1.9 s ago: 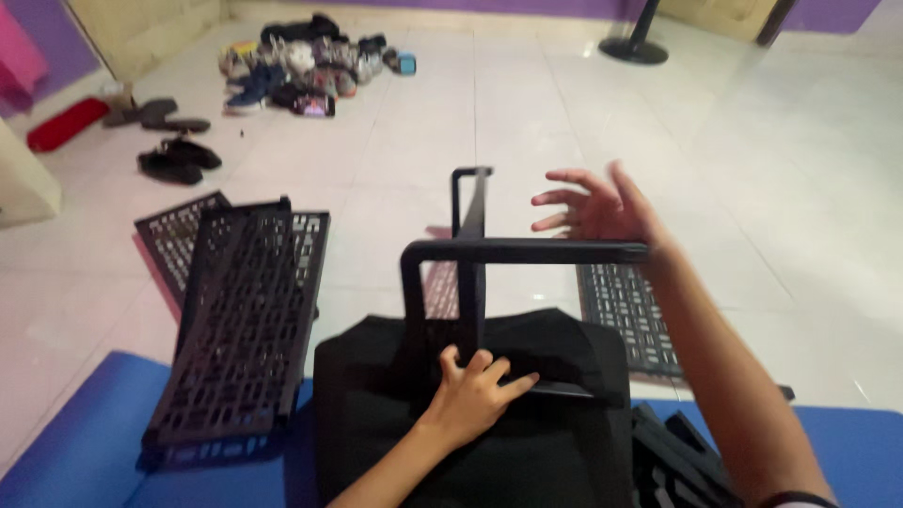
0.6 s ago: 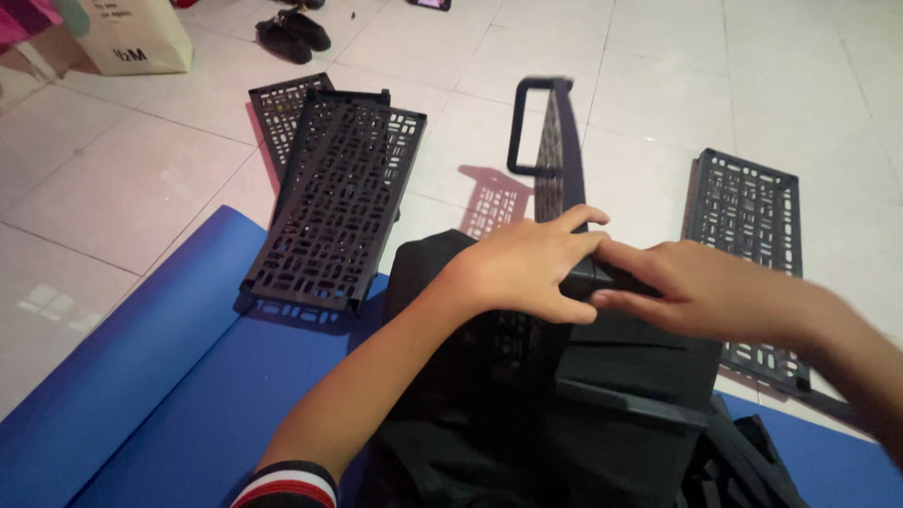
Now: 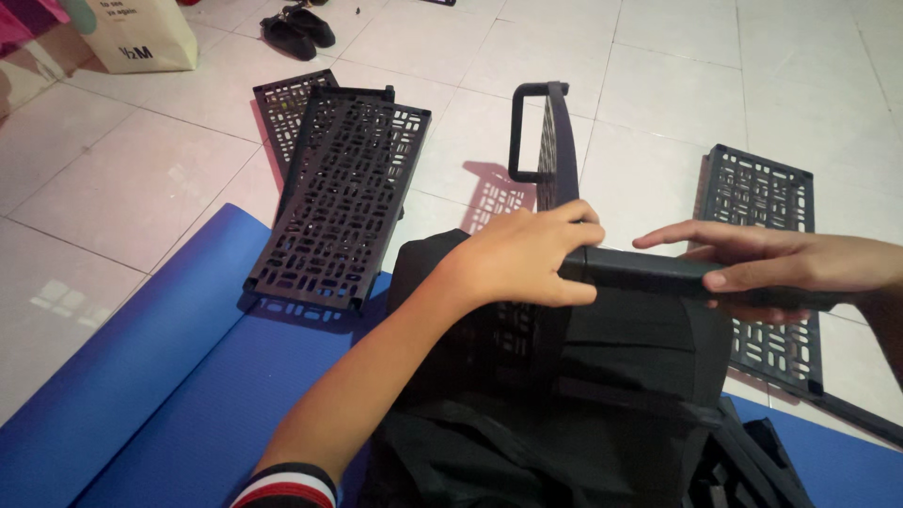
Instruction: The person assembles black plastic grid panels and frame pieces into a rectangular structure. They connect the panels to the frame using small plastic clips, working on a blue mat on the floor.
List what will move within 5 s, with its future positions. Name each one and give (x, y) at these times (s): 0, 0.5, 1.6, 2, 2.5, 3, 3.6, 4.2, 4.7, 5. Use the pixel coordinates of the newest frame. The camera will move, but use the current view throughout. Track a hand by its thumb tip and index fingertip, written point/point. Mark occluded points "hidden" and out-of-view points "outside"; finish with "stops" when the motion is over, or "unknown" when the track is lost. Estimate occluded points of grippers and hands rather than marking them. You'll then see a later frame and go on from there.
black grid panel with two loop handles: (555, 205) (555, 201) (541, 229) (546, 226) (568, 235) (544, 211) (552, 209) (550, 206) (539, 203) (538, 199)
black plastic rod: (703, 278) (699, 271) (777, 246) (764, 394) hidden hidden hidden hidden hidden hidden
black plastic rod: (638, 399) (647, 397) (638, 404) (654, 374) (654, 365) (589, 338) (591, 346) (761, 433) (739, 420) hidden
left hand: (585, 296)/(594, 240) (591, 306)/(589, 239) (558, 329)/(570, 248) (563, 289)/(567, 214) (585, 221)/(574, 164) (486, 253)/(494, 276) (493, 247)/(493, 272) (485, 251)/(488, 279) (484, 254)/(479, 279) (478, 253)/(477, 273)
right hand: (695, 277)/(650, 242) (705, 273)/(655, 247) (754, 285)/(720, 254) (776, 425)/(776, 402) (768, 363)/(773, 347) (556, 348)/(557, 320) (566, 355)/(594, 345) (748, 440)/(771, 439) (754, 424)/(772, 422) (743, 364)/(755, 349)

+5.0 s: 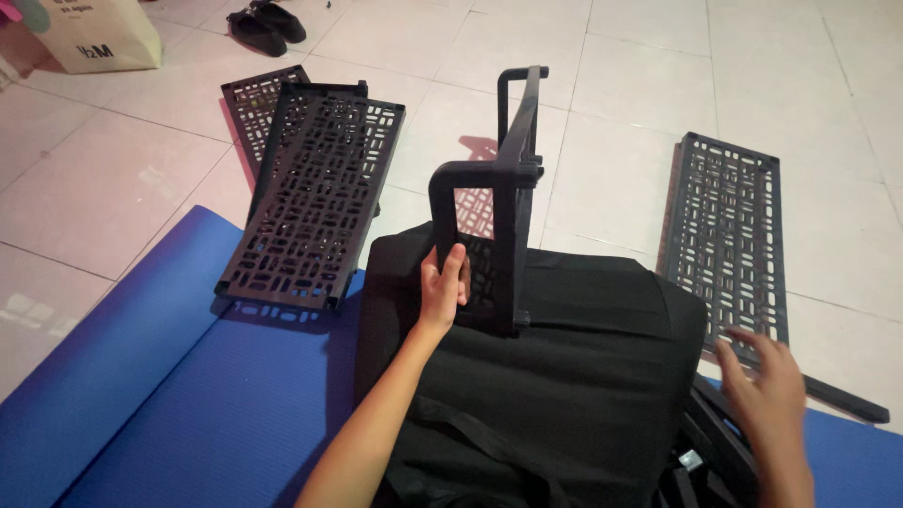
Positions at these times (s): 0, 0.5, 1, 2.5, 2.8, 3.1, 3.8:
black grid panel with two loop handles: (516, 190) (563, 169) (582, 115) (571, 133) (648, 128) (745, 175) (732, 181)
left hand: (458, 246)/(459, 267) (514, 201)/(523, 227) (564, 172)/(551, 169) (522, 218)/(516, 216) (527, 211)/(517, 201) (527, 210)/(518, 206) (529, 213)/(524, 211)
right hand: (721, 348)/(732, 332) (550, 236)/(570, 196) (577, 196)/(577, 188) (565, 235)/(569, 228) (634, 217)/(644, 212) (687, 250)/(696, 246) (637, 232)/(649, 226)

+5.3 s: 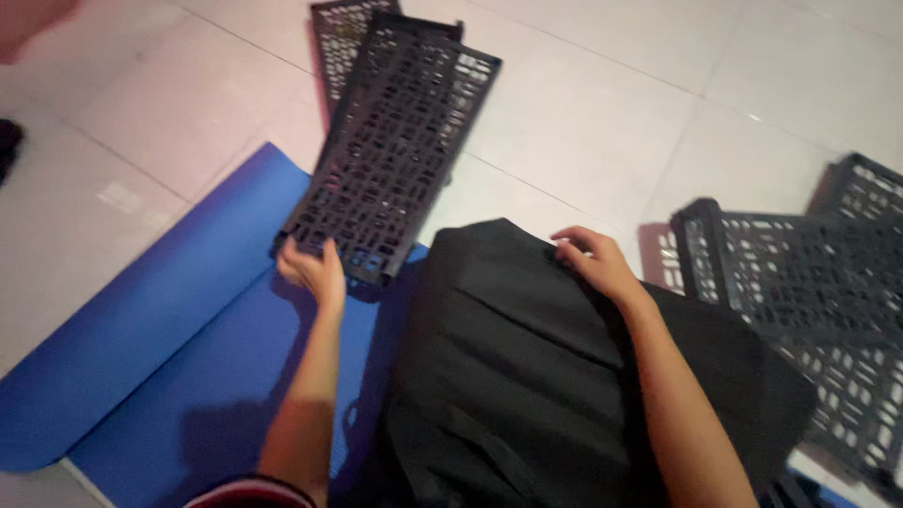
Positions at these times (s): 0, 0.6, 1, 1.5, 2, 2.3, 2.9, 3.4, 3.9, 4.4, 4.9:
black rectangular grid panel: (391, 158) (384, 154) (388, 137) (691, 143) (730, 283) (736, 286) (705, 289) (712, 303) (656, 164) (548, 200) (607, 258)
left hand: (330, 239)/(282, 234) (321, 240)/(326, 237) (315, 225)/(324, 220) (436, 222)/(460, 229) (467, 318)/(440, 265) outside outside/(731, 434) (579, 351)/(632, 361) (554, 145)/(557, 125) (458, 199)/(445, 182) (556, 413)/(545, 371)
right hand: (559, 247)/(551, 241) (552, 258)/(546, 254) (559, 256)/(551, 254) (680, 251)/(697, 216) (693, 344)/(738, 309) (702, 342)/(744, 308) (703, 338)/(728, 310) (727, 343)/(726, 303) (761, 359)/(745, 303) (726, 340)/(719, 294) (667, 384)/(680, 365)

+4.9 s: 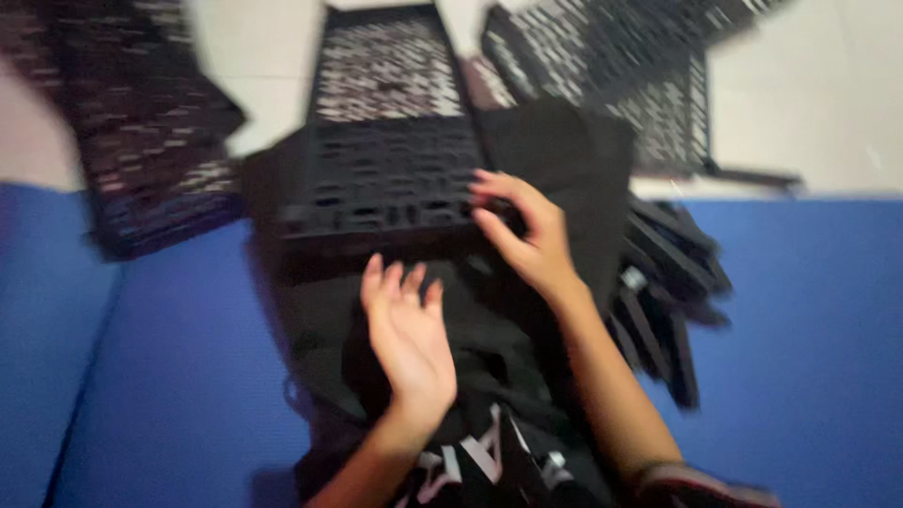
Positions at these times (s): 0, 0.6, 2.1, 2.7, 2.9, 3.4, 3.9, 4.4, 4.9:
black rectangular grid panel: (388, 124) (449, 145) (441, 125) (406, 137) (405, 142) stops
short black square connector: hidden hidden (706, 250) (557, 214) (552, 225) (540, 233) (530, 230) (522, 230) (512, 238)
left hand: (387, 285)/(376, 256) (555, 233)/(541, 198) (533, 239)/(528, 219) (522, 251)/(522, 220) (517, 252)/(516, 224) (512, 252)/(510, 221) (511, 257)/(508, 217) (508, 256)/(506, 218) (500, 261)/(495, 232)
right hand: (478, 211)/(480, 189) (702, 282)/(700, 279) (709, 240)/(711, 240) (560, 228)/(576, 198) (558, 230)/(558, 212) (545, 254)/(561, 210) (543, 249)/(552, 207) (529, 253)/(532, 212) (510, 282)/(509, 217)

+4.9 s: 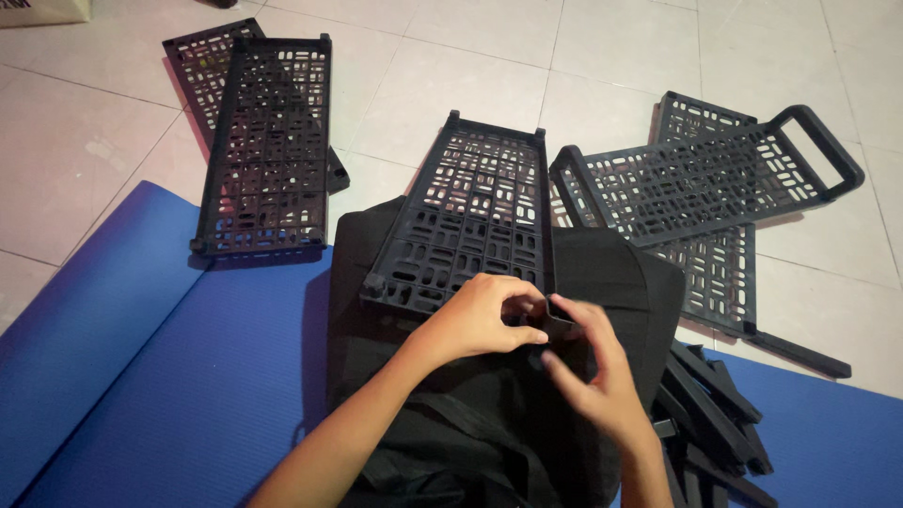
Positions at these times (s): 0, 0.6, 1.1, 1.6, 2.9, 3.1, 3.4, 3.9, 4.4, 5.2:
black rectangular grid panel: (473, 217) (474, 217) (477, 212) (479, 214) (550, 216) (576, 209) (521, 203) (511, 202) (503, 194) (494, 198)
short black square connector: (560, 320) (557, 306) (560, 298) (561, 299) (673, 254) (673, 254) (639, 240) (640, 249) (637, 249) (624, 248)
short black square connector: hidden hidden hidden hidden hidden hidden (666, 377) (561, 301) (481, 261) (462, 264)
left hand: (542, 340)/(540, 311) (528, 350)/(569, 285) (516, 338)/(555, 289) (517, 342)/(552, 296) (618, 313)/(611, 250) (592, 316)/(599, 262) (467, 276)/(468, 253) (478, 289)/(478, 278) (471, 294)/(463, 276) (470, 329)/(453, 251)
right hand: (546, 361)/(556, 300) (556, 341)/(576, 296) (554, 331)/(577, 292) (555, 330)/(578, 294) (698, 402)/(693, 397) (669, 385)/(686, 385) (648, 380)/(668, 367) (562, 329)/(569, 298) (488, 279)/(489, 263) (472, 302)/(463, 258)

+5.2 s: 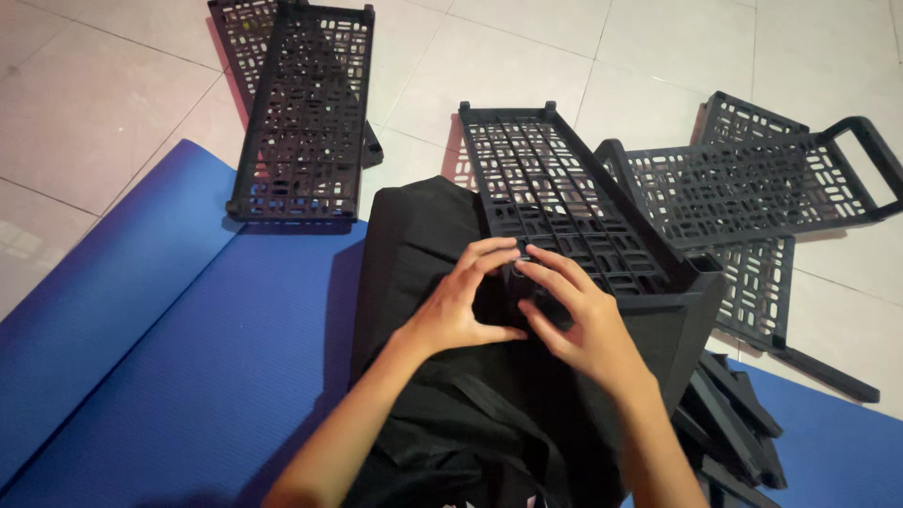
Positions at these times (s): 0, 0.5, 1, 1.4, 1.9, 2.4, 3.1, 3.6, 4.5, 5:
black rectangular grid panel: (562, 203) (562, 206) (564, 205) (563, 202) (561, 206) (560, 199) (563, 193) (561, 190) (567, 230) (609, 238)
short black square connector: (703, 272) (701, 276) (702, 275) (701, 273) (700, 275) (696, 265) (698, 254) (706, 260) (751, 264) (855, 246)
short black square connector: (521, 268) (524, 280) (524, 277) (522, 277) (523, 280) (527, 268) (519, 269) (529, 270) (640, 337) (811, 387)
left hand: (518, 336)/(513, 254) (504, 317)/(519, 265) (506, 315)/(515, 265) (502, 314)/(512, 266) (505, 311)/(513, 270) (511, 309)/(518, 256) (512, 306)/(514, 269) (518, 306)/(528, 260) (498, 272)/(497, 238) (474, 239)/(468, 226)
right hand: (526, 309)/(524, 263) (530, 319)/(538, 259) (530, 313)/(537, 263) (529, 314)/(535, 266) (528, 314)/(535, 274) (533, 302)/(538, 258) (531, 306)/(522, 268) (537, 303)/(537, 265) (613, 315)/(625, 312) (816, 380)/(817, 367)

